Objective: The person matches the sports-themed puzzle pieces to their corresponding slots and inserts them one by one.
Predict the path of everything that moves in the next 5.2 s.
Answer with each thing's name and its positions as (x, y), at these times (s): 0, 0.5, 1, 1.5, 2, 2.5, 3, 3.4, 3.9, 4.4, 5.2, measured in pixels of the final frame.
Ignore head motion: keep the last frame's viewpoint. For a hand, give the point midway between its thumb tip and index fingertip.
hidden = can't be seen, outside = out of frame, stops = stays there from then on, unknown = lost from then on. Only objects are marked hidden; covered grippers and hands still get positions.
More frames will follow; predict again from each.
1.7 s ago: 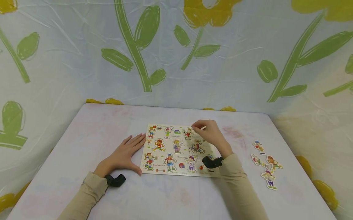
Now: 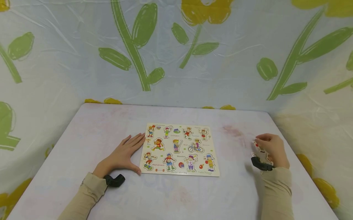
blue-capped table tennis player puzzle piece: (258, 145) (258, 145) (257, 143) (254, 137) (247, 133) (236, 135) (227, 141) (219, 146) (212, 153) (210, 160) (210, 162)
right hand: (261, 139) (263, 144) (262, 142) (258, 136) (252, 132) (242, 134) (232, 140) (224, 146) (218, 152) (216, 158) (216, 162)

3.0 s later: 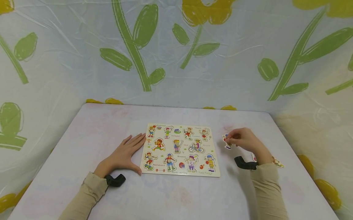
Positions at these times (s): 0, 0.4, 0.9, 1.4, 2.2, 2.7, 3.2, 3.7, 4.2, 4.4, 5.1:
blue-capped table tennis player puzzle piece: (227, 141) (220, 147) (213, 153) (210, 161) stops
right hand: (232, 141) (225, 146) (218, 153) (216, 159) (216, 163) (216, 162) (217, 158) (240, 151) (264, 158) (268, 162) (267, 163)

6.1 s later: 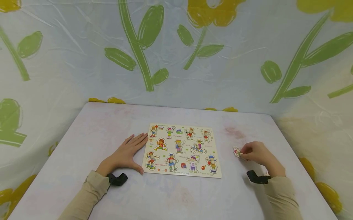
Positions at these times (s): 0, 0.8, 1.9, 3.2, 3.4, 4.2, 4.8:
pink-haired racket player puzzle piece: (239, 153) (221, 146) (198, 141) (178, 135) (175, 134) (169, 132) (170, 133)
right hand: (247, 156) (228, 149) (206, 142) (184, 137) (182, 135) (176, 133) (174, 134)

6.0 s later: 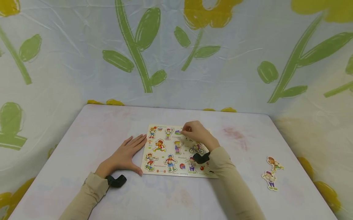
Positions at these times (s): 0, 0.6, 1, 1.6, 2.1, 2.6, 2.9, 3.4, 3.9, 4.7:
purple-capped baseball player puzzle piece: (270, 180) (270, 180) (270, 180) (270, 180) (270, 180) (270, 180) (269, 180) (269, 180) (262, 177) (249, 167)
right hand: (187, 133) (207, 136) (224, 138) (252, 147) (270, 165) (273, 178) (274, 179) (273, 178) (267, 175) (254, 167)

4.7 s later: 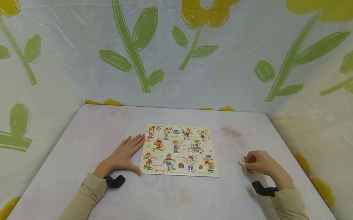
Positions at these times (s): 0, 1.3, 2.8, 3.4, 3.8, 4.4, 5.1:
purple-capped baseball player puzzle piece: (246, 165) (218, 152) (195, 158) (192, 162) stops
right hand: (252, 165) (224, 151) (201, 159) (198, 162) (197, 162) (196, 162) (210, 147)

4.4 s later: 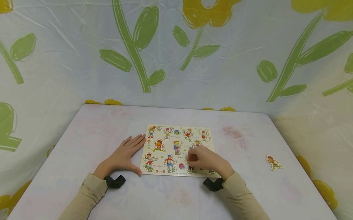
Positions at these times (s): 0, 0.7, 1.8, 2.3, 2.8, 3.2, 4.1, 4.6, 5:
brown-haired runner puzzle piece: (274, 163) (274, 163) (274, 163) (274, 163) (273, 162) (272, 161) (265, 157) (257, 150) (244, 144)
right hand: (196, 164) (210, 149) (265, 143) (278, 154) (279, 161) (279, 161) (271, 156) (261, 151) (250, 145)

